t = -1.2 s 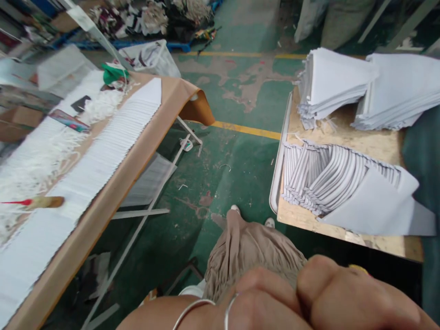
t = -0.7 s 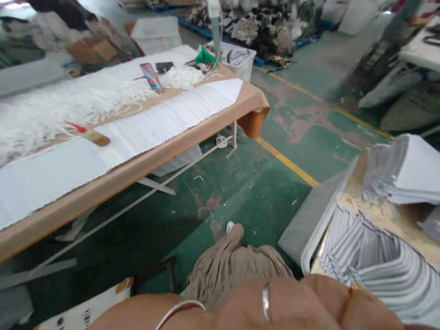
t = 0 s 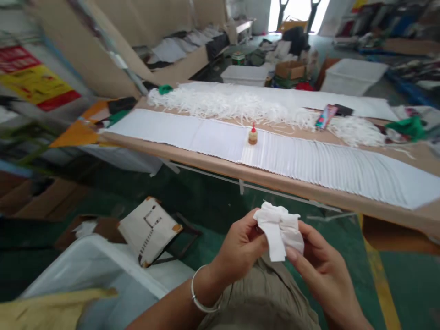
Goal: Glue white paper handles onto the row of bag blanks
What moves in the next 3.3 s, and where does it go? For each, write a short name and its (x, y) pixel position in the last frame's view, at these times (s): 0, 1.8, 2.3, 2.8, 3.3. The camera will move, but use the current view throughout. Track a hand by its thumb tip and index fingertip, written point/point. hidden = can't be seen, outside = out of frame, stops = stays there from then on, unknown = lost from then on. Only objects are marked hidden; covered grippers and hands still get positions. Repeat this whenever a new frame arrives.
crumpled white tissue: (278, 229) (4, 224) outside outside (46, 212)
left hand: (285, 236)/(285, 225) outside outside outside (23, 220)/(45, 218)

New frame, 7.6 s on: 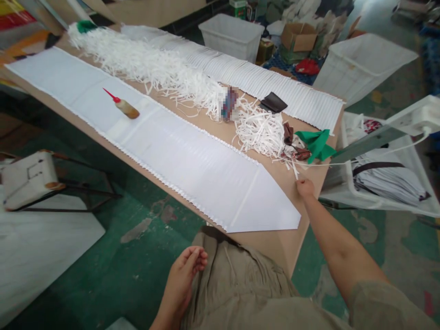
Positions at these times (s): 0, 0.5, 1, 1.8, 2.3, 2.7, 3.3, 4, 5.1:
white paper handle strip: (296, 171) (287, 205) (258, 217) (241, 193) stops
left hand: (202, 248)/(202, 252) (275, 240)/(281, 234) (239, 237)/(240, 244) (229, 223)/(231, 227) stops
right hand: (294, 178)/(297, 178) (298, 233)/(297, 234) (283, 200)/(290, 204) (262, 167)/(264, 168) (261, 165)/(263, 165) (260, 165)/(262, 166) stops

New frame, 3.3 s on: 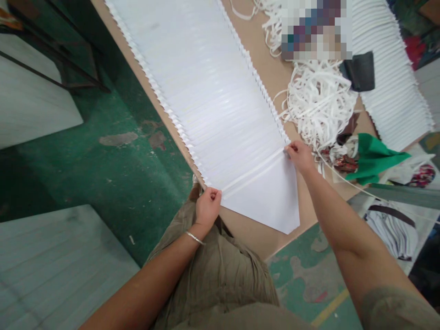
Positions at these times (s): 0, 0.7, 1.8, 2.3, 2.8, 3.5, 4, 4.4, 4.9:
white paper handle strip: hidden hidden hidden (310, 153) (283, 188) (269, 202) stops
white paper handle strip: hidden hidden hidden hidden hidden hidden (318, 163) (310, 173) (273, 200)
left hand: (219, 192)/(219, 196) (221, 194)/(220, 198) (220, 192)/(217, 198) (219, 193)/(217, 199) (268, 200)/(265, 208) (240, 218)/(242, 222) (225, 213)/(225, 219) (263, 215)/(270, 210) (239, 207)/(240, 211)
right hand: (286, 148)/(287, 151) (287, 148)/(288, 151) (285, 148)/(287, 150) (312, 157)/(308, 156) (272, 203)/(269, 205) (292, 186)/(290, 188) (315, 167)/(315, 169) (303, 194)/(304, 200) (305, 195)/(304, 199)

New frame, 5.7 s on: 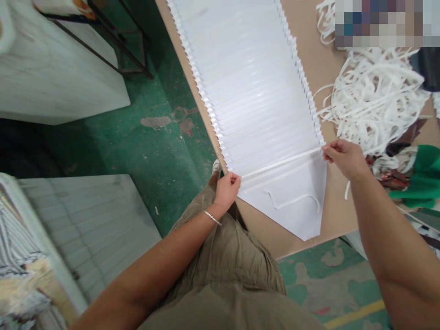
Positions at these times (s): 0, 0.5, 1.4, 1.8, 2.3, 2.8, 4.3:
white paper handle strip: hidden hidden hidden hidden (333, 117) (375, 170) (277, 159)
left hand: (239, 178)/(239, 185) (239, 178)/(238, 183) (238, 178)/(238, 182) (239, 177)/(236, 183) (243, 177)/(240, 184) (272, 181)/(272, 186) (238, 173)/(238, 179)
right hand: (322, 148)/(325, 152) (321, 144)/(323, 146) (315, 143)/(317, 146) (319, 141)/(321, 142) (334, 122)/(332, 122) (388, 185)/(388, 187) (315, 145)/(317, 149)

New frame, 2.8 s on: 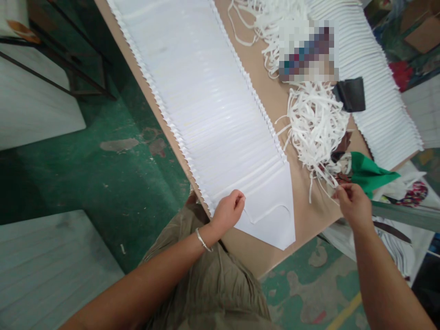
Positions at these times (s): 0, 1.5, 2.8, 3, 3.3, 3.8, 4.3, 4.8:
white paper handle strip: (326, 176) (247, 177) (265, 212) stops
white paper handle strip: hidden hidden hidden (316, 160) (300, 185) (264, 204) (245, 182) (244, 172)
left hand: (244, 199)/(245, 204) (212, 195)/(211, 201) (226, 213)/(221, 220) (235, 206)/(233, 214) (283, 210)/(295, 206) (236, 214)/(235, 220) (211, 199)/(209, 205) (211, 195)/(210, 200)
right hand: (336, 188)/(338, 189) (277, 160)/(280, 163) unknown

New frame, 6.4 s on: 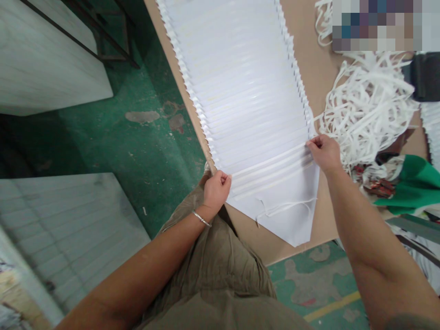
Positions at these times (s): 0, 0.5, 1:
left hand: (229, 177)/(227, 183) (228, 178)/(224, 185) (235, 184)/(235, 187)
right hand: (309, 144)/(310, 145) (321, 136)/(324, 134) (390, 156)/(386, 157)

